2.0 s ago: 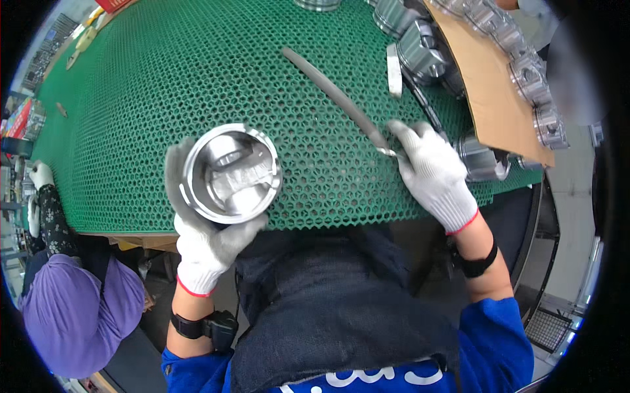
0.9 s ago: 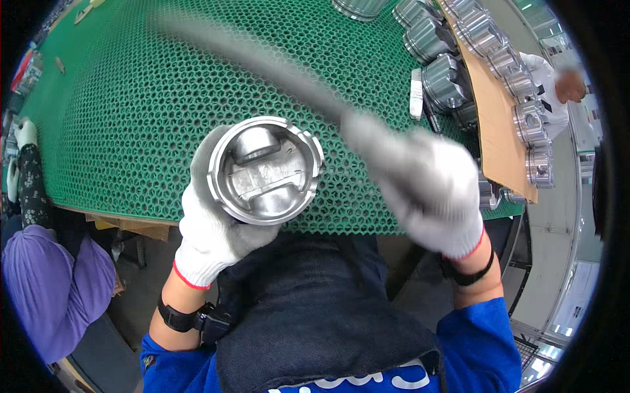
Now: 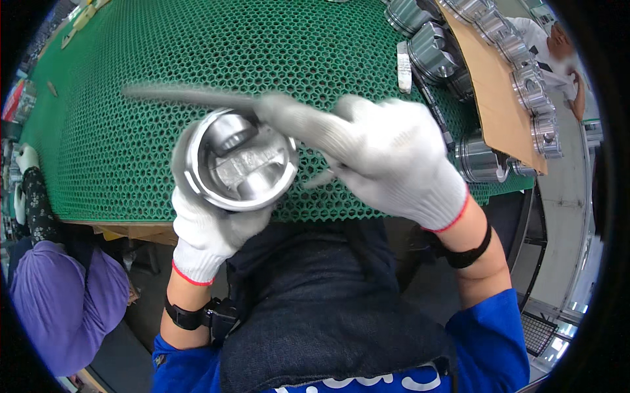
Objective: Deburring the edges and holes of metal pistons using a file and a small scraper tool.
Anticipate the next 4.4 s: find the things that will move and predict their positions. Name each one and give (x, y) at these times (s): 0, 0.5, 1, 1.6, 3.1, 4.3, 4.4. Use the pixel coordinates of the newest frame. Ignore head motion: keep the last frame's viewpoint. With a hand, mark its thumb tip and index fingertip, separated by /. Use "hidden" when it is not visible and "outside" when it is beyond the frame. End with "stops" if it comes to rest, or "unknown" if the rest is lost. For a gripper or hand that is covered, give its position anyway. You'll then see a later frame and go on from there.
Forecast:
metal piston: (241, 159) (247, 158) (238, 157) (264, 158) (246, 156) (274, 135) (279, 133)
long metal file: (231, 100) (242, 106) (407, 128) (340, 208) (324, 233) (324, 61) (336, 67)
small pointed metal scraper: (321, 179) (336, 173) hidden hidden hidden (369, 124) (375, 125)
left hand: (267, 191)/(218, 128) (272, 187)/(233, 130) (282, 204)/(187, 131) (253, 154)/(226, 115) (263, 210)/(237, 188) (296, 182)/(297, 149) (297, 181)/(299, 148)
right hand: (348, 146)/(294, 111) (339, 155)/(297, 118) (449, 244)/(443, 192) (439, 231)/(389, 209) (401, 267)/(368, 235) (373, 120)/(353, 70) (382, 121)/(362, 74)

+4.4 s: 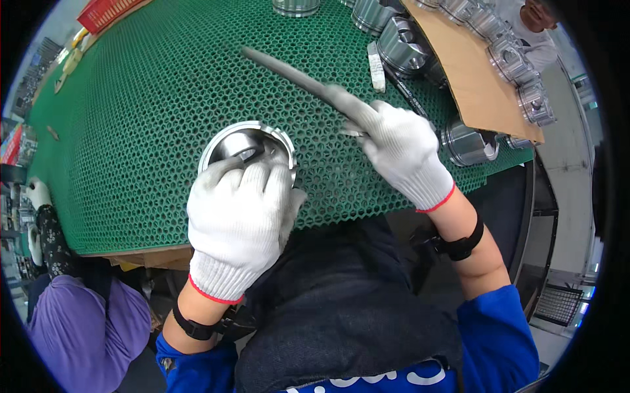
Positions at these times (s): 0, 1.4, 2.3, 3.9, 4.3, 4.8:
metal piston: (248, 159) (66, 168) hidden hidden hidden hidden
metal piston: hidden outside (267, 218) (221, 244) (239, 155) (262, 157)
long metal file: (310, 84) (338, 106) stops
small pointed metal scraper: (352, 133) (386, 170) (396, 111) hidden (364, 127) (294, 138)
blade with white wrapped handle: (376, 67) (376, 67) (373, 86) (363, 112) (374, 81) (374, 81)
left hand: (288, 194)/(283, 166) (286, 16)/(289, 3) (271, 267)/(254, 238) (128, 268)/(177, 188) (231, 201)/(214, 179) (250, 127)/(237, 123)
right hand: (360, 127)/(331, 88) (388, 166)/(391, 148) (392, 113)/(386, 97) (381, 134)/(371, 107) (366, 138)/(361, 111) (330, 149)/(310, 132)

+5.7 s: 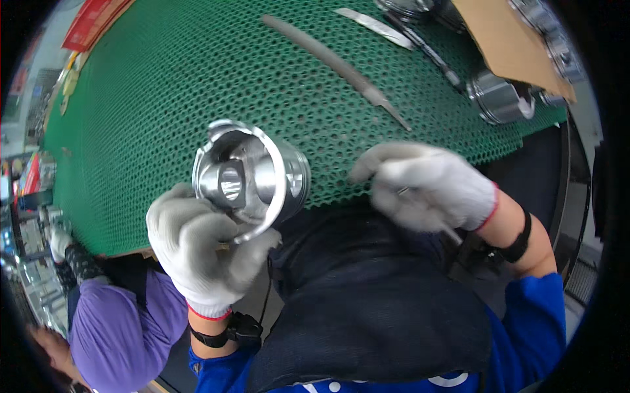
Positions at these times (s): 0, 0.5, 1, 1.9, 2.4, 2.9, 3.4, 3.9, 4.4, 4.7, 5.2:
metal piston: (250, 179) (239, 127) (254, 148) (319, 148) (290, 128) (236, 161) (325, 165) (313, 121) (222, 149) (232, 137) (230, 150)
small pointed metal scraper: (423, 208) (406, 202) (384, 193) (344, 135) (338, 168) (373, 226) (346, 165) (353, 135) (383, 94) (385, 99) hidden
left hand: (263, 223)/(230, 223) (234, 161)/(217, 140) (295, 209)/(286, 182) (294, 144)/(303, 94) (277, 103)/(295, 72) (271, 208)/(165, 157) (299, 159)/(313, 102) (300, 93)/(310, 67) (235, 150)/(164, 132) (271, 188)/(229, 164) (250, 209)/(218, 178)
right hand: (383, 167)/(358, 174) (354, 100)/(318, 45) (345, 164)/(310, 182) (352, 149)/(362, 150) (369, 164)/(391, 148) (387, 233)/(384, 225) (360, 166)/(361, 180) (363, 140)/(385, 135) (384, 103)/(377, 74) (401, 99)/(377, 62) (387, 112)/(374, 64)

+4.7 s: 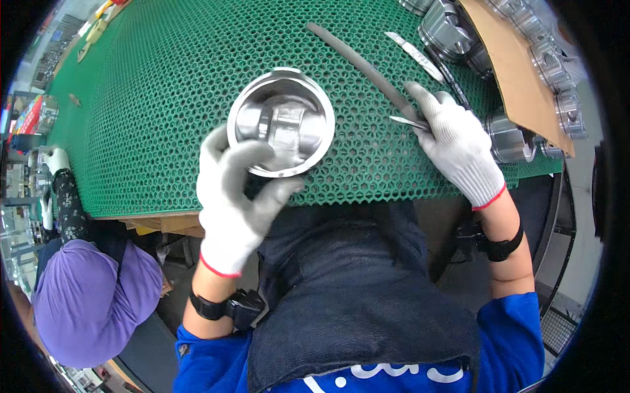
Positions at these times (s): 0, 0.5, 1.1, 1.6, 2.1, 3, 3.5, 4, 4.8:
metal piston: (281, 123) (276, 134) (278, 128) (288, 149) (288, 143) (288, 143) (290, 146) (272, 144) (272, 144)
long metal file: (371, 73) (384, 83) (278, 173) (448, 97) (360, 121) (288, 44) (431, 146) (381, 78) (387, 88)
left hand: (298, 180)/(268, 148) (275, 196)/(253, 158) (269, 187)/(269, 159) (325, 196)/(277, 141) (309, 197)/(247, 95) (311, 173)/(263, 110) (328, 210)/(225, 111) (257, 318)/(264, 231) outside
right hand: (422, 126)/(411, 89) (419, 135)/(412, 91) (337, 214)/(303, 160) (450, 226)/(464, 173) (415, 198)/(401, 145) (370, 96)/(319, 58) (483, 245)/(478, 197) (426, 129)/(420, 100) (413, 137)/(408, 110)

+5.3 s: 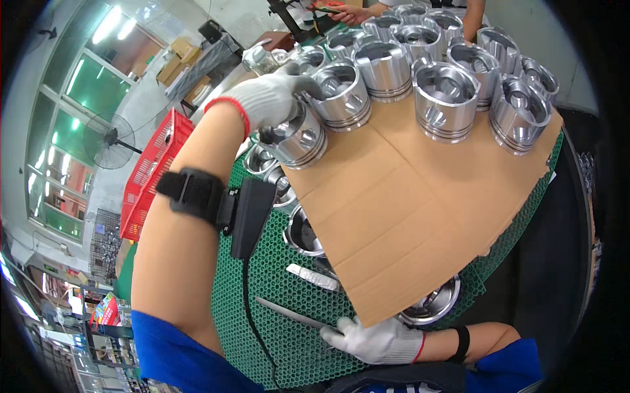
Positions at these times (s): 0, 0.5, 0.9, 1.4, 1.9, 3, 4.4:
metal piston: hidden hidden hidden hidden (245, 379) (265, 384) (249, 391)
bunch of metal pistons: (313, 103) (310, 123) (227, 238) (212, 302) (207, 298) stops
left hand: (282, 109)/(315, 95) (284, 130)/(304, 111) (210, 262)/(224, 240) (202, 320)/(193, 299) (237, 389)/(244, 373) (254, 389)/(239, 378) outside/(237, 369)
right hand: (344, 335)/(336, 326) (338, 341)/(325, 333) (343, 331)/(332, 322) (359, 315)/(339, 307) (358, 308)/(344, 298) (313, 335)/(301, 327) (310, 367)/(287, 361)

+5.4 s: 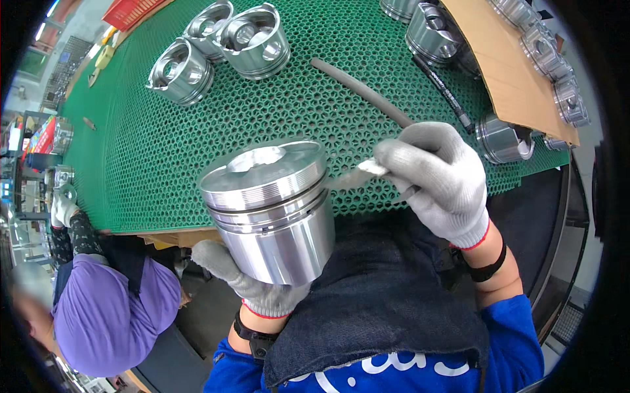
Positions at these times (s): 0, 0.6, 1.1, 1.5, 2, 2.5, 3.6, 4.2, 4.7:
metal piston: (269, 210) (273, 207) (270, 157) (288, 148) (288, 172) (278, 149) (308, 167) (366, 177) (345, 151)
small pointed metal scraper: hidden (400, 210) (367, 163) (339, 126) (354, 200) (428, 198) hidden (384, 168) (365, 181)
blade with white wrapped handle: (366, 171) (366, 184) (403, 104) (403, 98) stops
left hand: (170, 258)/(232, 162) (238, 287)/(257, 170) (293, 216)/(275, 163) (272, 127)/(267, 119) (320, 225)/(317, 202) (329, 242)/(307, 196) (249, 176)/(246, 136) (350, 165)/(369, 124) (349, 118)/(358, 98)
right hand: (393, 174)/(384, 153) (384, 189)/(377, 169) (425, 129)/(415, 99) (378, 137)/(349, 115) (366, 194)/(351, 184) (419, 165)/(390, 164) (478, 159)/(447, 154) (393, 180)/(396, 175) (386, 186)/(408, 176)

